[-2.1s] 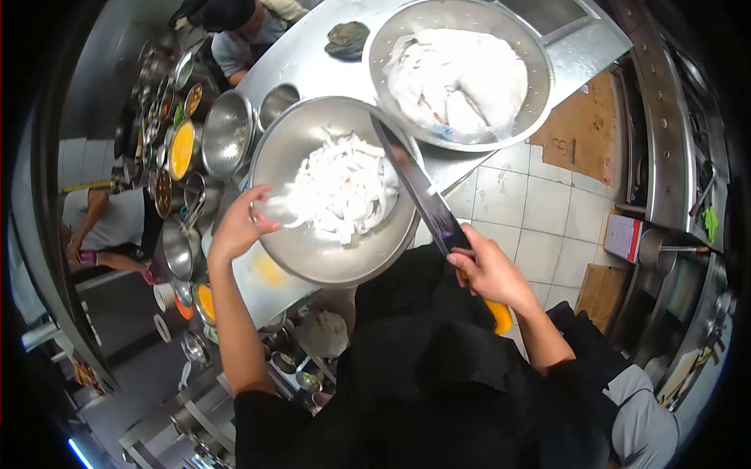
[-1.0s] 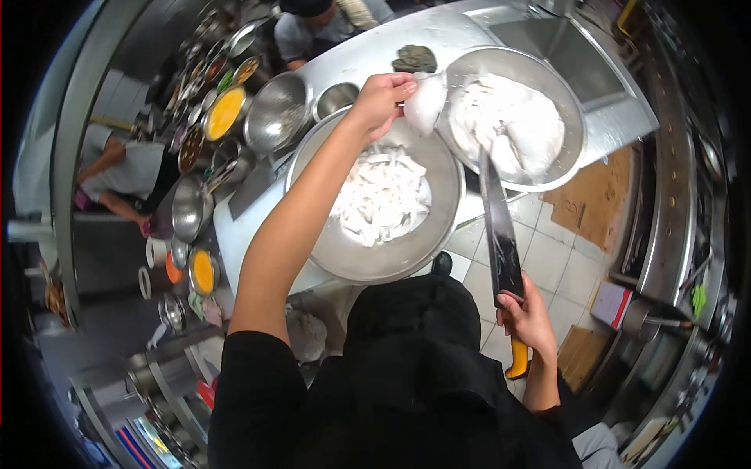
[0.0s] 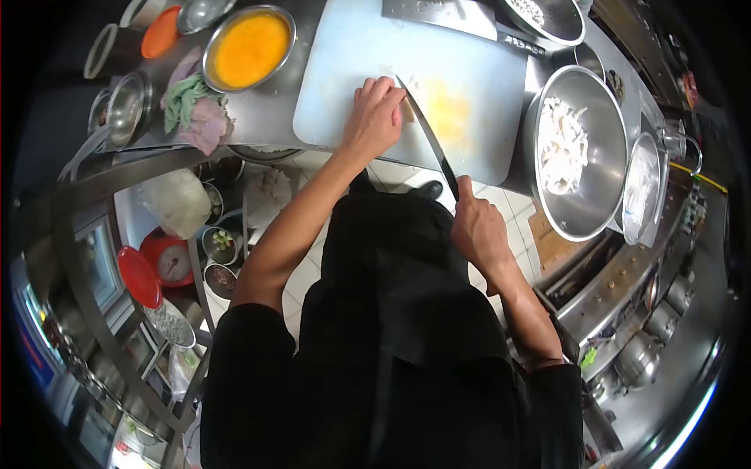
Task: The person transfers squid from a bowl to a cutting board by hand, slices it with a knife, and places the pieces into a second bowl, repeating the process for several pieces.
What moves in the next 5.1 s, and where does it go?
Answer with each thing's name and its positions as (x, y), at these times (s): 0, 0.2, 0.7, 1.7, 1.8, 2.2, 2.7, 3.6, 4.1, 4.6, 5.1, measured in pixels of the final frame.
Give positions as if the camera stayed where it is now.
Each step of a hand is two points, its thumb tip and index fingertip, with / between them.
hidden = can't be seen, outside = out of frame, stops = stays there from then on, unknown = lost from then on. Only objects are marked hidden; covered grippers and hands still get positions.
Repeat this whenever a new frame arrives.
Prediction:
long knife with yellow handle: (444, 164) (427, 135) (411, 116) (383, 98) (390, 104) (385, 113) (387, 127) (571, 159) (627, 208) (624, 219) (620, 242)
small white squid piece: (397, 111) (398, 112) (391, 110) (378, 112) (378, 112) (372, 115) (367, 119) (413, 118) (598, 147) hidden hidden
left hand: (396, 107)/(402, 96) (397, 107)/(402, 97) (389, 106)/(394, 95) (372, 110)/(375, 98) (371, 110)/(373, 98) (365, 111)/(369, 103) (362, 113)/(363, 103) (416, 117)/(422, 113) (600, 147)/(606, 141) (628, 248)/(640, 228) (634, 203)/(635, 191)
right hand: (465, 203)/(464, 184) (440, 171)/(442, 154) (424, 149)/(425, 133) (397, 126)/(401, 111) (403, 131)/(408, 117) (398, 144)/(403, 130) (397, 157)/(402, 141) (575, 207)/(579, 185) (624, 235)/(627, 222) (621, 238)/(627, 229) (612, 263)/(619, 256)

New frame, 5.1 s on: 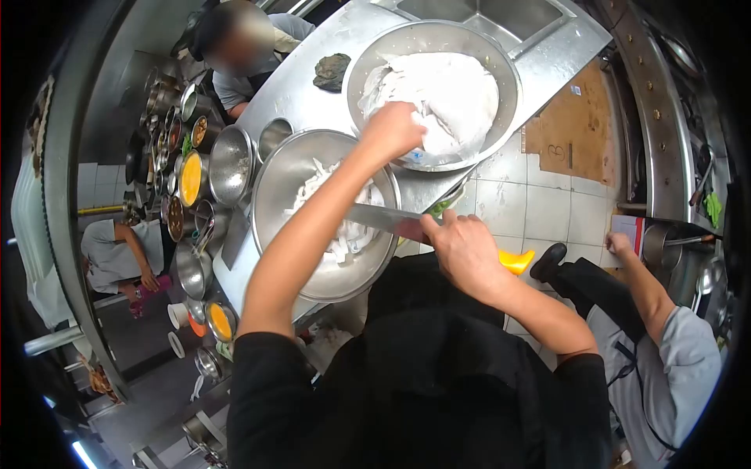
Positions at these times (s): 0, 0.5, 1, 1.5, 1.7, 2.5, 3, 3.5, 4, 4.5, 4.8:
long knife with yellow handle: (405, 224) (384, 230) (305, 280) (290, 309) (290, 306) (266, 290) (273, 294) (285, 312) (270, 309) (269, 302) (285, 319)
white squid piece: (425, 127) (344, 97) (274, 292) (268, 298) (270, 296) (267, 300) (268, 304) (266, 307) (262, 306) (264, 312) (268, 312)
left hand: (419, 128)/(412, 113) (343, 90)/(332, 78) (270, 298)/(262, 295) (269, 295)/(263, 290) (270, 294)/(265, 291) (269, 300)/(265, 298) (268, 302)/(261, 297) (267, 307)/(260, 304) stops
right hand: (445, 239)/(436, 226) (425, 244)/(415, 231) (330, 300)/(327, 289) (306, 327)/(301, 316) (304, 320)/(300, 315) (283, 301)/(278, 296) (287, 304)/(283, 298) (298, 326)/(293, 318) (281, 320)/(277, 312) (279, 310)/(275, 303) (296, 330)/(291, 322)

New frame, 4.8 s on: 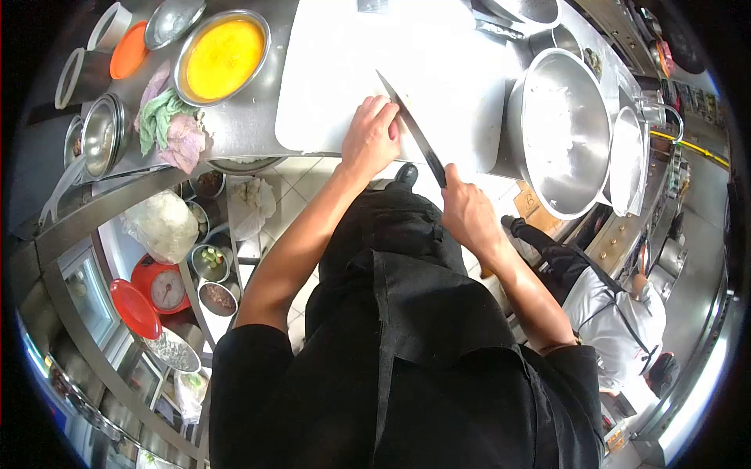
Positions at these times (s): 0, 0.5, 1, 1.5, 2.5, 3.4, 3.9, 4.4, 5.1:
long knife with yellow handle: (429, 157) (497, 126) (583, 163) (606, 198) (599, 203) (555, 167) (474, 159) (475, 115) (453, 104)
white squid piece: (397, 122) (423, 115) (421, 108) (603, 146) hidden hidden hidden hidden hidden
large white squid piece: hidden hidden hidden hidden (603, 179) (401, 97) (411, 101) (411, 103) (396, 99)
left hand: (390, 120)/(396, 108) (399, 123)/(435, 78) (408, 119)/(422, 105) (609, 135)/(618, 117) (616, 182)/(612, 174) (361, 108)/(354, 95) (423, 99)/(433, 87) (418, 102)/(427, 89) (399, 96)/(403, 86)
right hand: (446, 187)/(451, 172) (506, 156)/(510, 136) (583, 184)/(581, 174) (602, 213)/(607, 205) (593, 226)/(598, 209) (558, 207)/(564, 190) (491, 197)/(494, 185) (481, 134)/(488, 126) (466, 128)/(471, 115)

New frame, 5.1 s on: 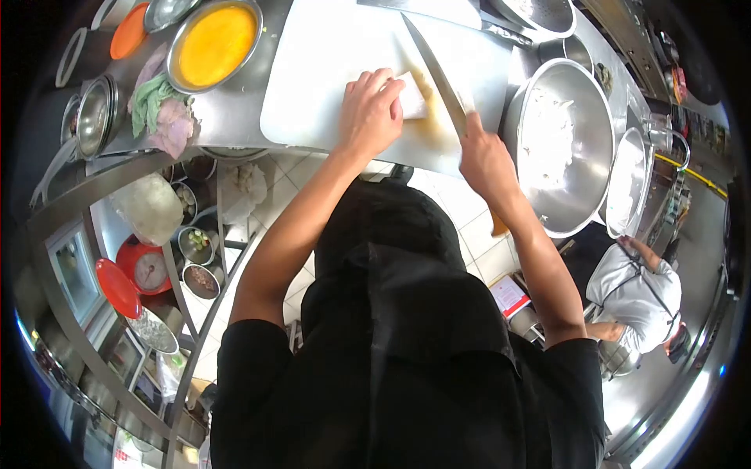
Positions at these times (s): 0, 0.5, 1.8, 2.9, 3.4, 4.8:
long knife with yellow handle: (454, 109) (419, 83) (470, 135) (416, 120) (431, 139) (395, 117)
large white squid piece: (393, 98) (390, 97) (399, 102) (386, 100) (380, 105) (444, 100)
left hand: (397, 96)/(403, 85) (406, 101)/(414, 93) (403, 103)/(409, 90) (391, 100)/(395, 88) (380, 109)/(384, 95) (377, 110)/(384, 96)
right hand: (465, 136)/(472, 123) (432, 121)/(440, 111) (471, 168)/(481, 156) (428, 150)/(430, 134) (464, 186)/(462, 169) (401, 146)/(410, 131)

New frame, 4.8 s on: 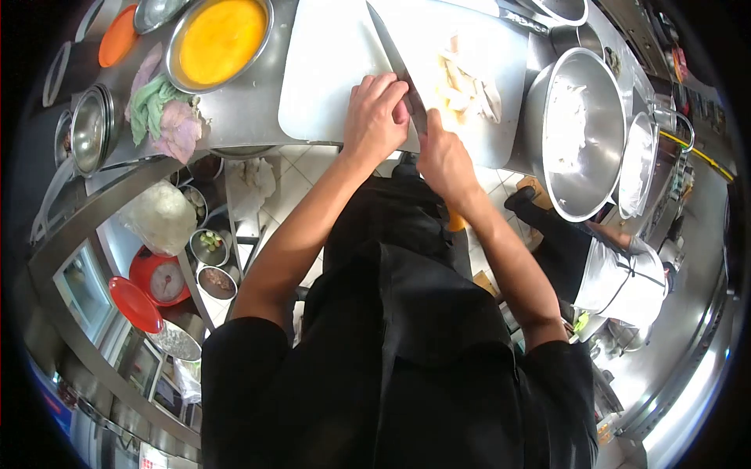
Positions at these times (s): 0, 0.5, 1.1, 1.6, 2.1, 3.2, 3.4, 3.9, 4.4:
long knife with yellow handle: (415, 106) (426, 135) (421, 131) (464, 121) (452, 135) (611, 176) (618, 190) (638, 208) (627, 228)
large white squid piece: (460, 87) (460, 87) (460, 87) (460, 87) (460, 87) (479, 94) (483, 95) (492, 69) (625, 151)
left hand: (398, 100)/(405, 85) (386, 101)/(393, 86) (381, 105)/(387, 90) (383, 126)/(395, 117) (366, 84)/(370, 65) (460, 112)/(483, 55) (483, 112)/(502, 73) (501, 77)/(510, 62) (627, 157)/(638, 142)
right hand: (423, 135)/(431, 120) (444, 177)/(449, 161) (451, 171)/(448, 154) (478, 172)/(486, 153) (469, 182)/(475, 161) (600, 212)/(606, 184) (609, 217)/(611, 195) (631, 228)/(632, 211) (621, 248)/(622, 240)

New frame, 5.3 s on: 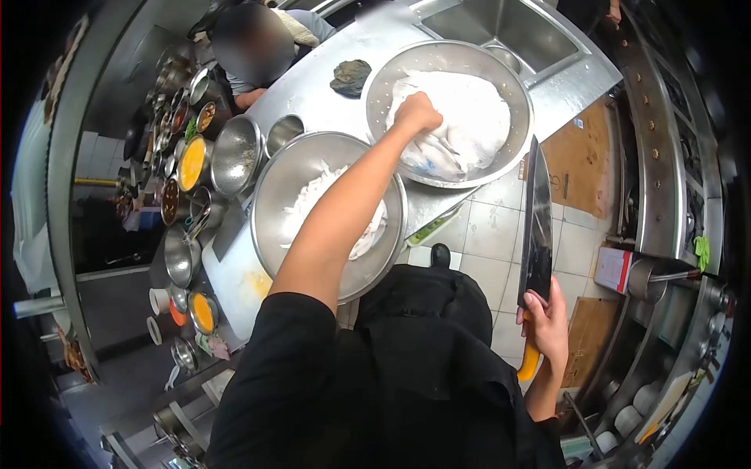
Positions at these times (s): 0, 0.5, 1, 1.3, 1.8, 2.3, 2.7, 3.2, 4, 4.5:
long knife with yellow handle: (537, 252) (508, 217) (305, 281) (268, 319) (290, 332) (285, 301) (273, 324) (269, 296) (265, 299) (265, 305)
tapered white squid piece: (427, 131) (318, 116) (221, 300) (254, 307) (252, 308) (256, 306) (252, 307) stops
left hand: (429, 113)/(422, 110) (289, 129)/(279, 111) (220, 308)/(214, 303) (249, 311)/(242, 304) (257, 305)/(254, 301) (256, 301)/(254, 297) (253, 302)/(250, 300) stops
right hand: (527, 292)/(530, 276) (503, 255)/(506, 229) (314, 315)/(316, 289) (279, 344)/(282, 336) (302, 353)/(298, 339) (292, 310)/(287, 296) (288, 348)/(284, 337) (278, 310)/(275, 302) (273, 313)/(271, 303) (275, 322)/(272, 312)

